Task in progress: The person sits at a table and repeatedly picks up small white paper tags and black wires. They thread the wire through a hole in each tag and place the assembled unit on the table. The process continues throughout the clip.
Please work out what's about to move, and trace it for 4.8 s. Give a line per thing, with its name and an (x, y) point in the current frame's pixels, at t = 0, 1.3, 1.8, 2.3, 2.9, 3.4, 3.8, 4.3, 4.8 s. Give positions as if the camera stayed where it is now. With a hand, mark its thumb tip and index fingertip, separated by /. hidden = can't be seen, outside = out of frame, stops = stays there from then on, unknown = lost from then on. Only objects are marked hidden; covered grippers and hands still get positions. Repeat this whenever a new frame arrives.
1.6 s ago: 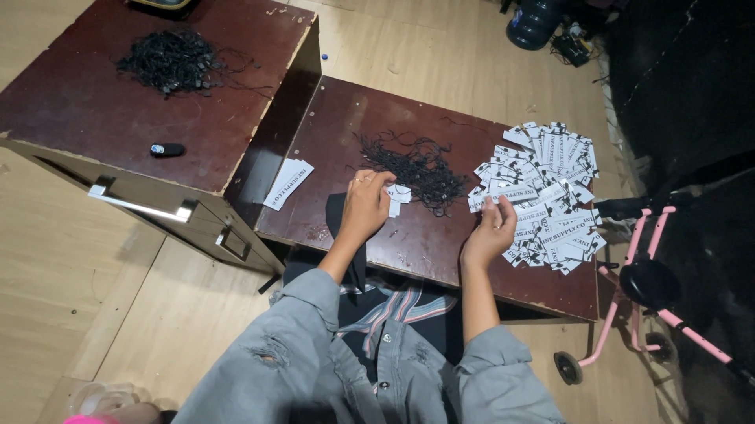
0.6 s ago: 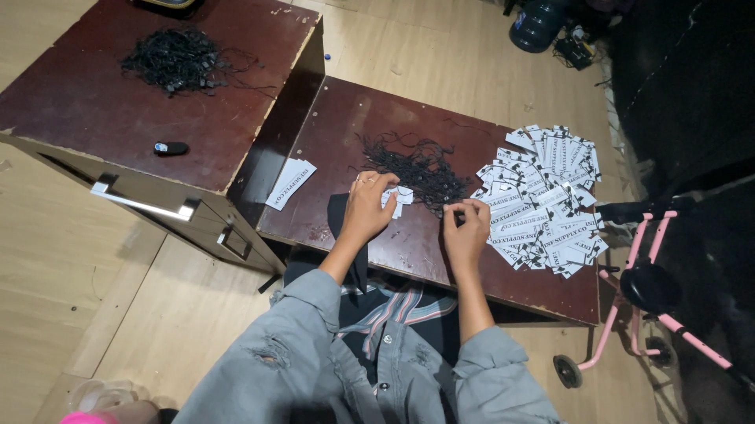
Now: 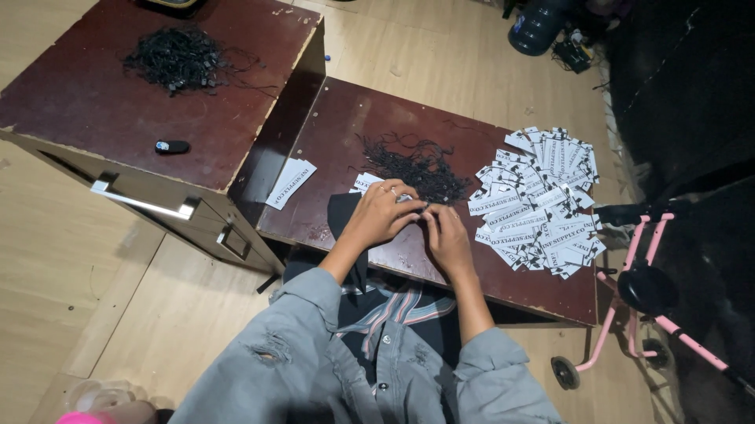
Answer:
black wire string: (425, 208) (458, 205) (431, 206) (418, 210) (427, 214) stops
left hand: (416, 215)/(421, 206) (393, 182)/(388, 184) (407, 198)/(410, 191) (414, 212)/(418, 199) (397, 193)/(396, 189) (397, 198)/(397, 188) (397, 196)/(398, 192) (403, 203)/(403, 193) (405, 197)/(403, 194)
right hand: (426, 215)/(426, 214) (473, 205)/(472, 200) (440, 209)/(440, 204) (420, 218)/(421, 212) (433, 212)/(433, 212) stops

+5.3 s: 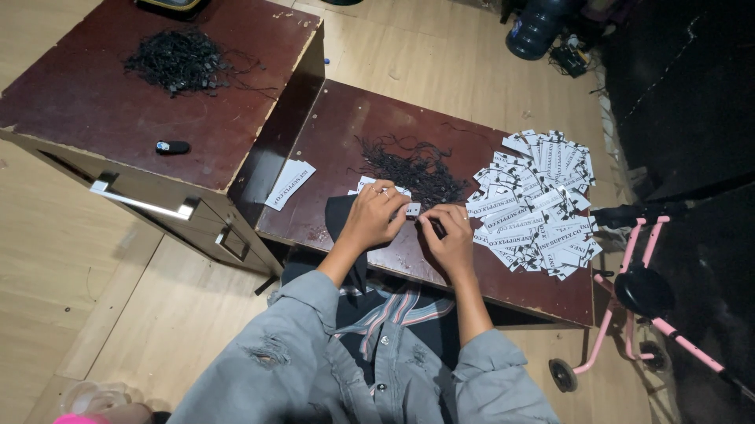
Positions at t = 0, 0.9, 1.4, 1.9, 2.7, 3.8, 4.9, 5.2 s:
black wire string: (421, 218) (421, 215) (420, 213) (420, 213) (438, 211) (420, 214) stops
right hand: (421, 217)/(424, 218) (424, 217)/(425, 217) (418, 220)/(428, 210) (423, 216)/(428, 214) (463, 205)/(464, 207) (420, 221)/(421, 220) (415, 222)/(416, 220) (412, 225)/(414, 224)

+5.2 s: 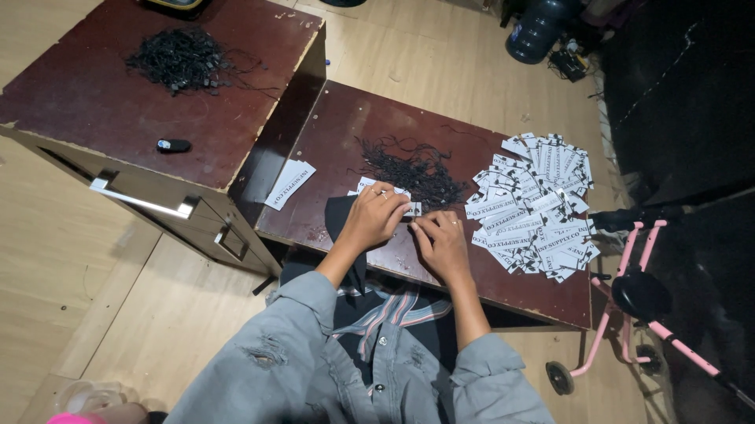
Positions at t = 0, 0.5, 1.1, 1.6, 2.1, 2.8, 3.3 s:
left hand: (407, 206)/(408, 203) (407, 207)/(408, 204) (411, 213)/(415, 211) (409, 221)/(417, 219) (405, 205)/(406, 202) (410, 219)/(418, 210) (409, 225)/(419, 216)
right hand: (412, 227)/(415, 226) (416, 225)/(417, 226) (425, 221)/(422, 221) (429, 219)/(428, 214) (412, 226)/(413, 224) (418, 224)/(418, 223) (420, 224)/(424, 229)

